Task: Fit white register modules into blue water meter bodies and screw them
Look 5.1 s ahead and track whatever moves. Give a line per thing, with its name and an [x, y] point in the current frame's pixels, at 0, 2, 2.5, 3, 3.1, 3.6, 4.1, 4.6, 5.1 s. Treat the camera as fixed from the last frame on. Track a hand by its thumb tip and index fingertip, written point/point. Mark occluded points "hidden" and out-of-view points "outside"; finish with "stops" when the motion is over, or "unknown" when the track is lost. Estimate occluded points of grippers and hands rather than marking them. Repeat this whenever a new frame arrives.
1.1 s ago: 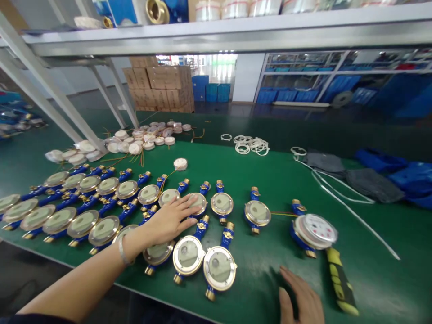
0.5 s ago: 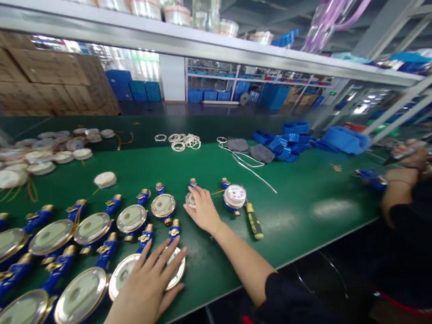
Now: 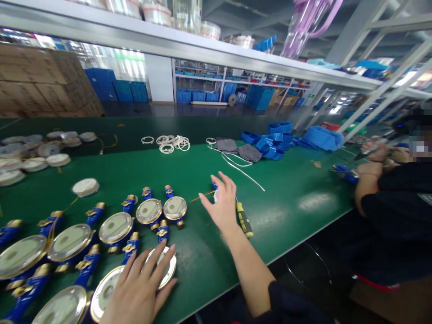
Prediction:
blue water meter body with brass rim: [162, 265] [162, 265] [162, 265] [162, 265] [162, 265] [160, 265] [179, 301] [200, 260] [200, 261]
white register module with wires: [86, 187] [86, 187] [78, 188] [151, 156] [176, 169] [214, 226] [214, 237] [209, 256] [208, 258]
blue water meter with white register: [219, 194] hidden hidden hidden hidden [291, 196] stops
left hand: [170, 276]/[175, 247] [167, 260]/[171, 243] unknown
right hand: [199, 196]/[209, 178] [152, 182]/[151, 172] [67, 202]/[62, 189] [140, 146]/[141, 154] [170, 155]/[165, 163] [209, 218]/[215, 208] [211, 247]/[207, 224] [202, 279]/[202, 247] [205, 275]/[200, 251]

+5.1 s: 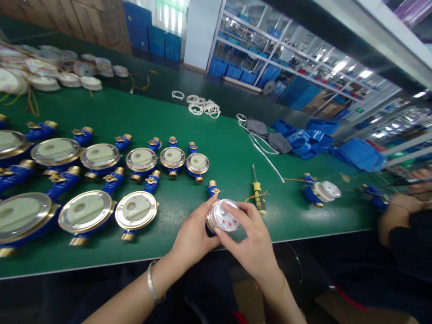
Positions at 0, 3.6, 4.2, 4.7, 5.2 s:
blue water meter body with brass rim: [214, 216] hidden hidden [218, 202] [219, 221]
white register module with wires: [225, 215] hidden hidden [225, 202] [228, 223]
white plastic retaining ring: hidden [215, 140] [214, 140] [240, 139] [214, 220]
white plastic retaining ring: [242, 117] [217, 123] hidden hidden hidden
right hand: [221, 227]/[223, 205] [211, 110]/[213, 110] [211, 139]/[216, 139] [251, 132]/[249, 132] [231, 206]/[223, 208]

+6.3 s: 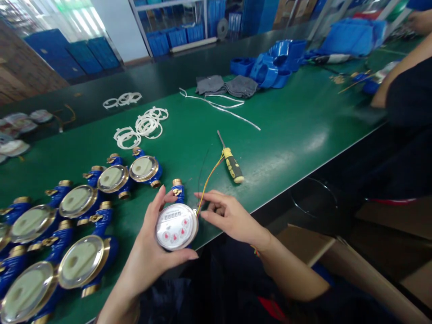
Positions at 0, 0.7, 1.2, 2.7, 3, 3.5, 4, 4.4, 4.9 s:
blue water meter body with brass rim: [178, 223] [177, 223] [179, 222] [183, 226] [182, 224] [183, 219] [183, 217] [179, 221] [177, 232]
white register module with wires: [176, 226] [175, 226] [172, 228] [168, 229] [172, 227] [179, 227] [181, 223] [181, 225] [180, 241]
left hand: [194, 246]/[161, 188] [188, 243]/[173, 194] [188, 240]/[168, 199] [192, 229]/[160, 206] [188, 235]/[158, 210] [190, 237]/[172, 208] [193, 235]/[171, 211] [181, 245]/[169, 215] [184, 265]/[174, 215]
right hand: [202, 212]/[193, 197] [191, 191]/[171, 186] [209, 197]/[188, 190] [204, 227]/[208, 213] [203, 210]/[201, 192] [186, 200]/[193, 172] [183, 197]/[192, 170] [194, 241]/[191, 205] [183, 274]/[179, 216]

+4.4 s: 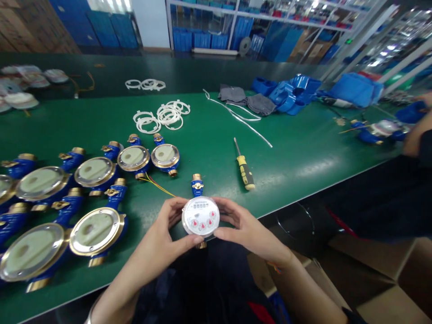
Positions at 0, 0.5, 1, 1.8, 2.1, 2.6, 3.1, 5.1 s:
blue water meter body with brass rim: [199, 212] [197, 221] [196, 215] [198, 205] stops
white register module with wires: [201, 216] [199, 231] [199, 223] [200, 211] stops
yellow and black screwdriver: [244, 169] [244, 169] [244, 169] [244, 169] [244, 169] [243, 169] [282, 151] hidden
left hand: [200, 234]/[188, 204] [200, 253]/[192, 206] [201, 242]/[192, 200] [179, 198]/[180, 185] [179, 201]/[181, 188] [208, 223]/[192, 194] [210, 224]/[191, 195] [213, 227]/[194, 194]
right hand: [215, 233]/[210, 200] [203, 260]/[200, 208] [203, 246]/[199, 200] [212, 190]/[204, 189] [214, 192]/[205, 187] [240, 175]/[246, 163] [270, 150]/[289, 125] unknown

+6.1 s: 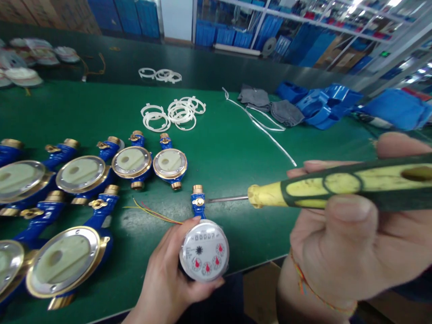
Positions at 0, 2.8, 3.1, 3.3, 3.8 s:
yellow and black screwdriver: hidden hidden hidden [264, 152] [221, 156]

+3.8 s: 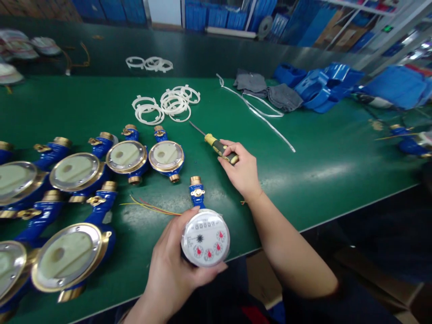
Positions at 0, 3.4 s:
blue water meter body with brass rim: [202, 229] outside
white register module with wires: [206, 238] outside
yellow and black screwdriver: [218, 146] [207, 126]
left hand: [221, 258]/[195, 211] [192, 231]/[193, 212]
right hand: [220, 158]/[224, 155] [205, 166]/[207, 136]

